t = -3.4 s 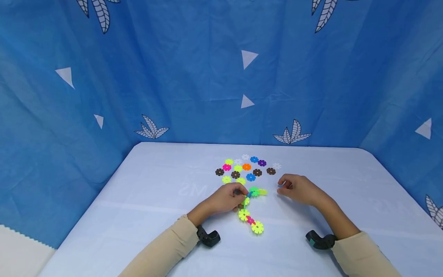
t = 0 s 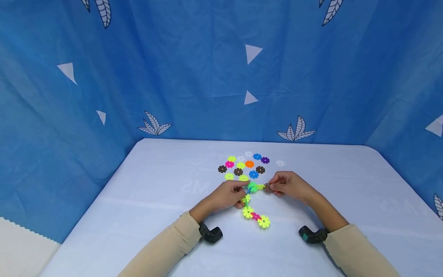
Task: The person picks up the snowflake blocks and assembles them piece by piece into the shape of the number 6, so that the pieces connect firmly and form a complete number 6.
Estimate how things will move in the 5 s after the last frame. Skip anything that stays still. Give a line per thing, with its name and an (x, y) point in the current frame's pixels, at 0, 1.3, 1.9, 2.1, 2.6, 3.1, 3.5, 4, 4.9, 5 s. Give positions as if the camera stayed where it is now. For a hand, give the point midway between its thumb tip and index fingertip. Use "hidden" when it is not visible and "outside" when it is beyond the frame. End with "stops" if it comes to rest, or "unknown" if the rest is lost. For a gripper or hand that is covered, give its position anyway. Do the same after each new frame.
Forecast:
white snowflake block: (280, 162) (280, 162) (280, 162) (280, 162) (280, 163) (281, 170) (276, 184) (271, 192) (266, 190) (266, 190)
right hand: (270, 188) (268, 189) (266, 188) (270, 178) (280, 165) (283, 171) (280, 187) (274, 196) (270, 196) (270, 196)

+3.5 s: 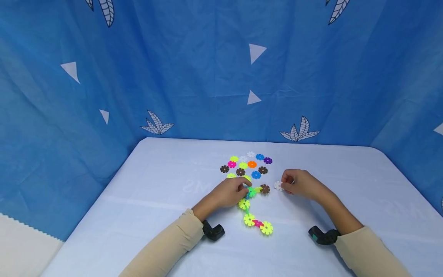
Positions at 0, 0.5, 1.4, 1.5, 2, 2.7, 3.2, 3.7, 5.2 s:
multicolored snowflake block chain: (244, 205) (245, 205) (243, 206) (243, 206) (243, 206) (244, 208) (244, 208) (244, 209) (249, 217)
white snowflake block: (279, 185) (273, 193) (269, 191) (268, 191) (268, 190) (267, 190) (266, 189) (267, 189) (266, 192)
right hand: (282, 188) (276, 197) (273, 197) stops

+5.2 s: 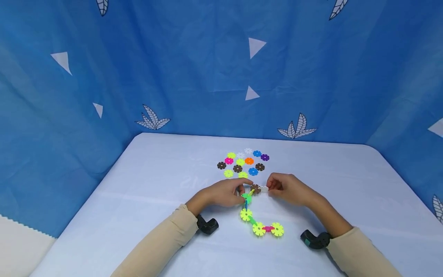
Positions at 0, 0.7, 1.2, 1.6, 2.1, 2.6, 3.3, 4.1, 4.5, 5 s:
brown snowflake block: (260, 167) (262, 169) (272, 182) (274, 189) (272, 189) stops
right hand: (269, 194) (262, 172) (274, 181) (273, 189) (271, 188) (270, 189) (269, 190) (269, 188) (274, 180) (268, 157)

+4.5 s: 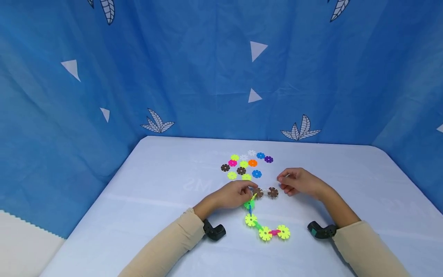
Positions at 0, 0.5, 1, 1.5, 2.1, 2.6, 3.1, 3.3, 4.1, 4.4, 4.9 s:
brown snowflake block: (258, 193) (259, 192) (258, 192) (259, 192) (257, 192) (254, 194) (253, 196) stops
white snowflake block: (266, 192) (266, 191) (265, 191) (265, 192) (264, 190) (261, 191) (259, 192) stops
brown snowflake block: (273, 192) (273, 191) (273, 191) (273, 192) (271, 190) (267, 190) (265, 191) stops
purple snowflake block: (269, 159) (269, 159) (271, 162) (282, 181) (280, 194) (274, 193) (272, 193) stops
blue snowflake block: (257, 174) (257, 174) (257, 174) (257, 174) (257, 174) (257, 174) (257, 174) (257, 174) (257, 174) (257, 174) (272, 176)
right hand: (278, 182) (272, 159) (274, 166) (285, 185) (285, 199) (279, 199) (276, 199) (275, 199) (271, 182) (259, 177) (275, 177)

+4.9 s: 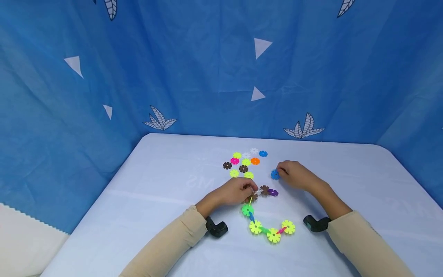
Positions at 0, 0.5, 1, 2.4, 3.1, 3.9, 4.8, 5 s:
blue snowflake block: (275, 175) (284, 192) (282, 195) (278, 197) stops
right hand: (278, 176) (287, 192) (286, 197) (279, 197) (280, 198) (279, 199) (278, 195) (278, 195)

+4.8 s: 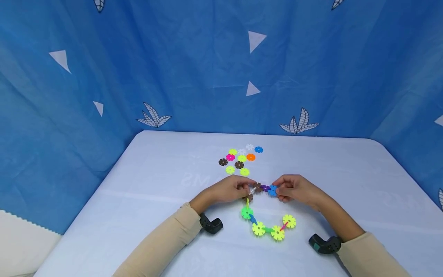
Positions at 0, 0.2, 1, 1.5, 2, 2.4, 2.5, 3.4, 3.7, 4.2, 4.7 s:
blue snowflake block: (259, 149) (259, 149) (259, 149) (259, 149) (259, 149) (259, 149) (259, 149) (275, 171) (278, 182) (277, 192) (275, 193)

